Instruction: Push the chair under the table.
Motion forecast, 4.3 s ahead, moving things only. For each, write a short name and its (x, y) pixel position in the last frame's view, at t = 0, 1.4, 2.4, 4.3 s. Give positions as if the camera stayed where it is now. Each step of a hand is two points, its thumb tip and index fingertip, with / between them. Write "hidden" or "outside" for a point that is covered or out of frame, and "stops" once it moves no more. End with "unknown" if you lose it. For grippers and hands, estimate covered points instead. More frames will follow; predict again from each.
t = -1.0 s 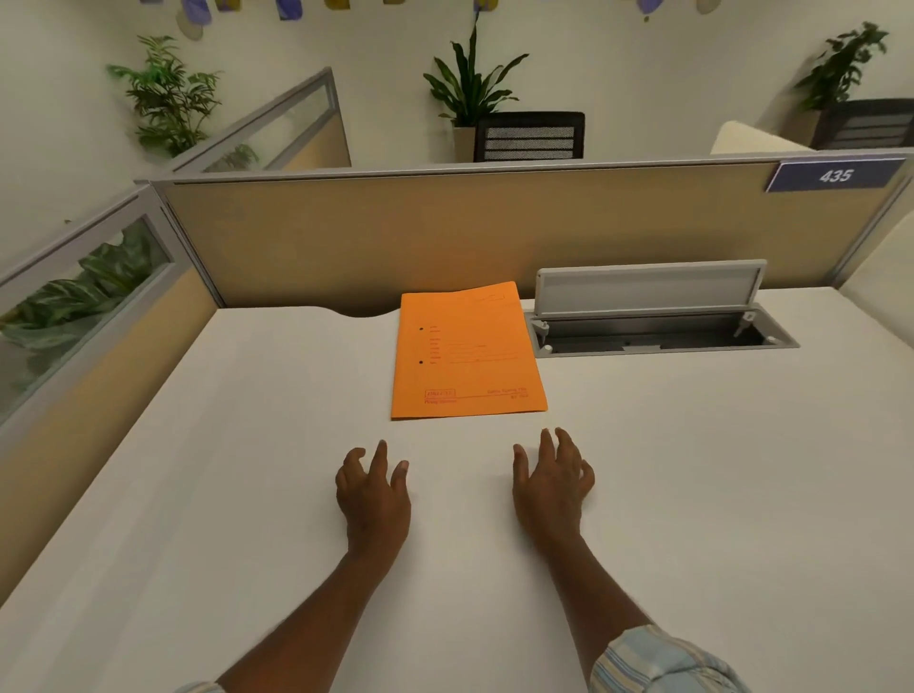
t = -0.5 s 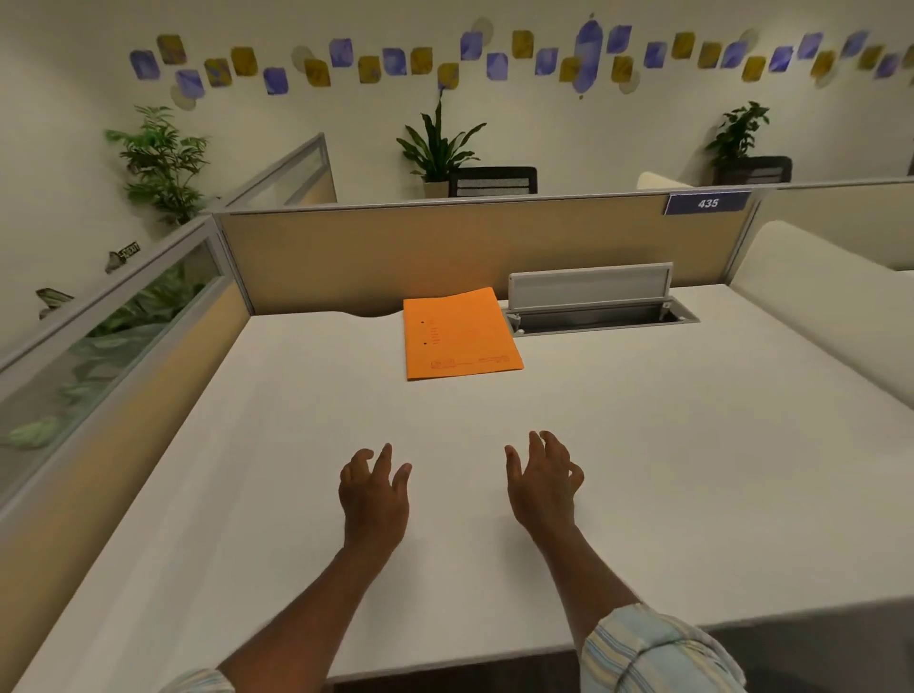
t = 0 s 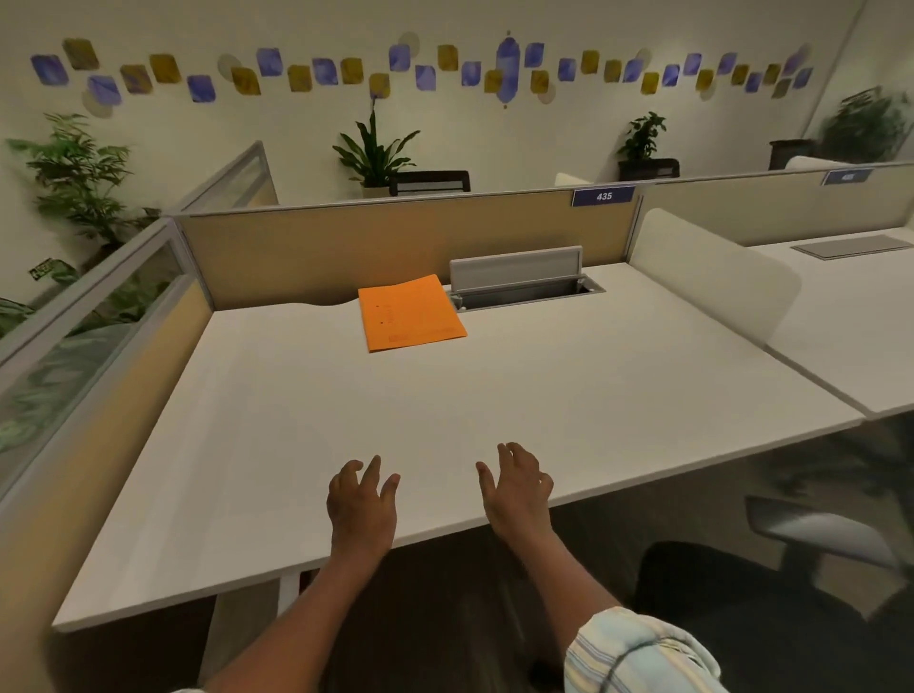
black mesh-back office chair: (785, 614) (785, 614) (785, 614) outside
left hand: (391, 480)/(374, 462) outside outside unknown
right hand: (484, 463)/(501, 446) outside/(733, 631) outside outside

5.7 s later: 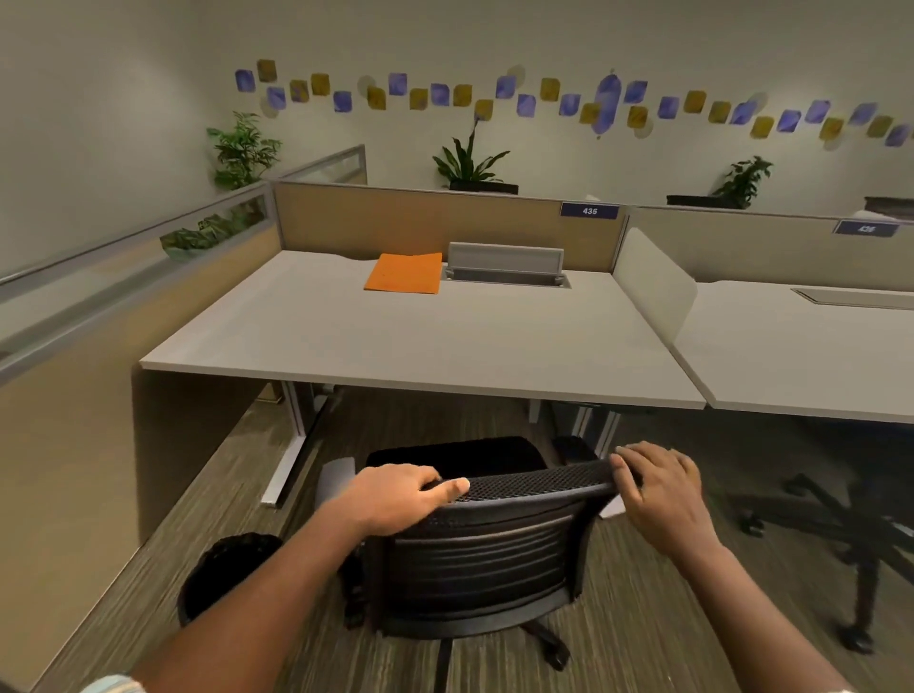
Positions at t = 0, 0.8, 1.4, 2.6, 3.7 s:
black mesh-back office chair: (478, 540) (465, 496) (417, 442) (403, 396) (420, 396)
left hand: (466, 484)/(445, 493) (382, 412)/(360, 438) (361, 370)/(344, 390) (368, 333)/(354, 352) (381, 307)/(362, 316)
right hand: (614, 459)/(612, 458) (532, 422)/(541, 430) (497, 386)/(508, 399) (490, 344)/(494, 356) (492, 324)/(514, 317)

